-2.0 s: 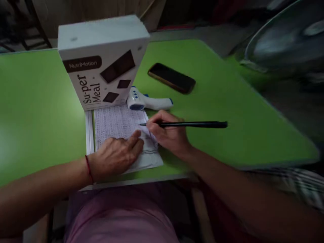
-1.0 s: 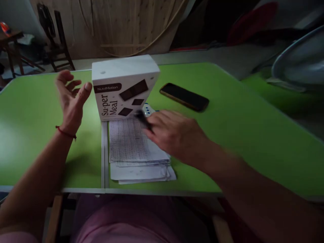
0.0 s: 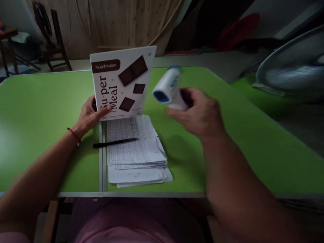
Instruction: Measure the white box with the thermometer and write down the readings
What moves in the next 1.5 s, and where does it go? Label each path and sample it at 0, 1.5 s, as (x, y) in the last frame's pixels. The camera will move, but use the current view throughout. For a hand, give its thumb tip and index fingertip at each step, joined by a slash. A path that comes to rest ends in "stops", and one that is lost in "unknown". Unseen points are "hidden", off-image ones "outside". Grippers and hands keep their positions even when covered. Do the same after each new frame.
white Super Meal box: (122, 83) (125, 93)
white and blue infrared thermometer: (171, 91) (144, 106)
left hand: (112, 109)/(105, 100) (119, 115)/(114, 108)
right hand: (161, 109)/(171, 97) (136, 112)/(133, 112)

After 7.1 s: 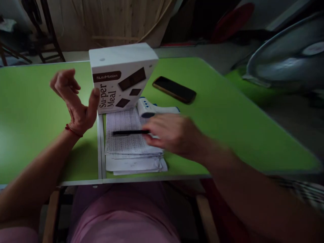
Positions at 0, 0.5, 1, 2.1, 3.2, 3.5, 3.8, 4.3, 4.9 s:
black pen: (133, 132) (195, 115) (190, 122) (186, 126) (188, 124) stops
left hand: (101, 96)/(78, 75) (147, 163)/(154, 150) (146, 158)/(150, 145) (151, 170)/(151, 148) stops
right hand: (144, 131)/(143, 136) (163, 119)/(164, 116) (156, 122)/(159, 124) (154, 126)/(157, 130) (156, 126)/(159, 130) (156, 126)/(159, 130) (157, 124)/(159, 129) stops

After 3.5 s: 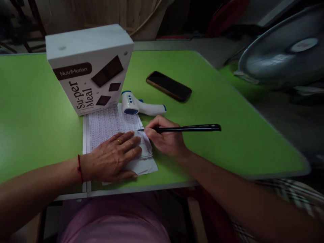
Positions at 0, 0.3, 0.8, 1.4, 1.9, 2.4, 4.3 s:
white and blue infrared thermometer: (140, 107) (140, 107) (140, 107) (140, 107) (140, 107) (140, 107) (159, 78)
black pen: (180, 129) (180, 128) (182, 128) (182, 128) (184, 127) (181, 128) (111, 123)
right hand: (146, 128)/(149, 133) (148, 127)/(149, 132) (148, 127)/(151, 132) (148, 127)/(152, 132) (149, 126)/(152, 131) (148, 128)/(151, 132) (143, 101)/(147, 90)

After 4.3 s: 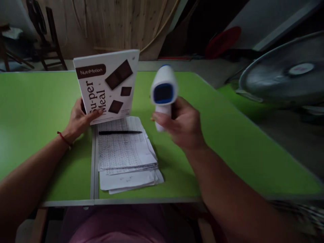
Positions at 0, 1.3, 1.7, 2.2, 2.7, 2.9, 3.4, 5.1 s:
white Super Meal box: hidden (124, 96) (124, 96) (124, 97) (124, 97) (124, 98) (114, 81) (106, 87)
white and blue infrared thermometer: (164, 96) (149, 108) (147, 108) (147, 111) (145, 112) (146, 113) (160, 94) (153, 119)
black pen: (120, 132) (120, 132) (120, 132) (120, 132) (120, 132) (120, 132) (120, 132) (128, 137)
right hand: (150, 114)/(153, 105) (143, 112)/(138, 118) (142, 113)/(136, 118) (140, 118)/(136, 119) (138, 123)/(133, 121) (137, 123)/(134, 122) (151, 119)/(149, 106) (140, 139)/(134, 139)

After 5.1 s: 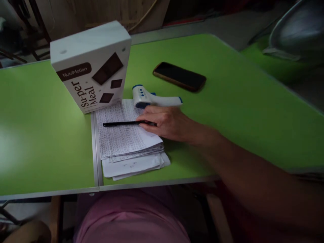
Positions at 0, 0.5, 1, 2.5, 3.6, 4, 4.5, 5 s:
black pen: (127, 123) (126, 123) (126, 122) (190, 125) stops
right hand: (141, 124)/(135, 125) (141, 124)/(135, 123) (140, 123)/(135, 123) (150, 126)/(154, 132) stops

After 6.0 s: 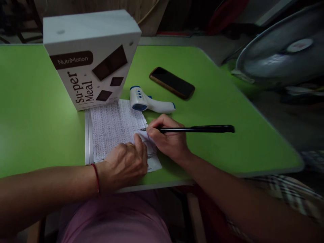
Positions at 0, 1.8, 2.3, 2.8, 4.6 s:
white and blue infrared thermometer: (149, 103) (149, 103) (145, 93) hidden hidden
black pen: (187, 129) (113, 130) stops
left hand: (141, 158)/(140, 143) (87, 78)/(54, 43) (90, 99)/(78, 83) unknown
right hand: (148, 127)/(152, 132) (131, 121)/(128, 121) (140, 106)/(144, 99) (150, 100)/(138, 95) (139, 98)/(129, 100)

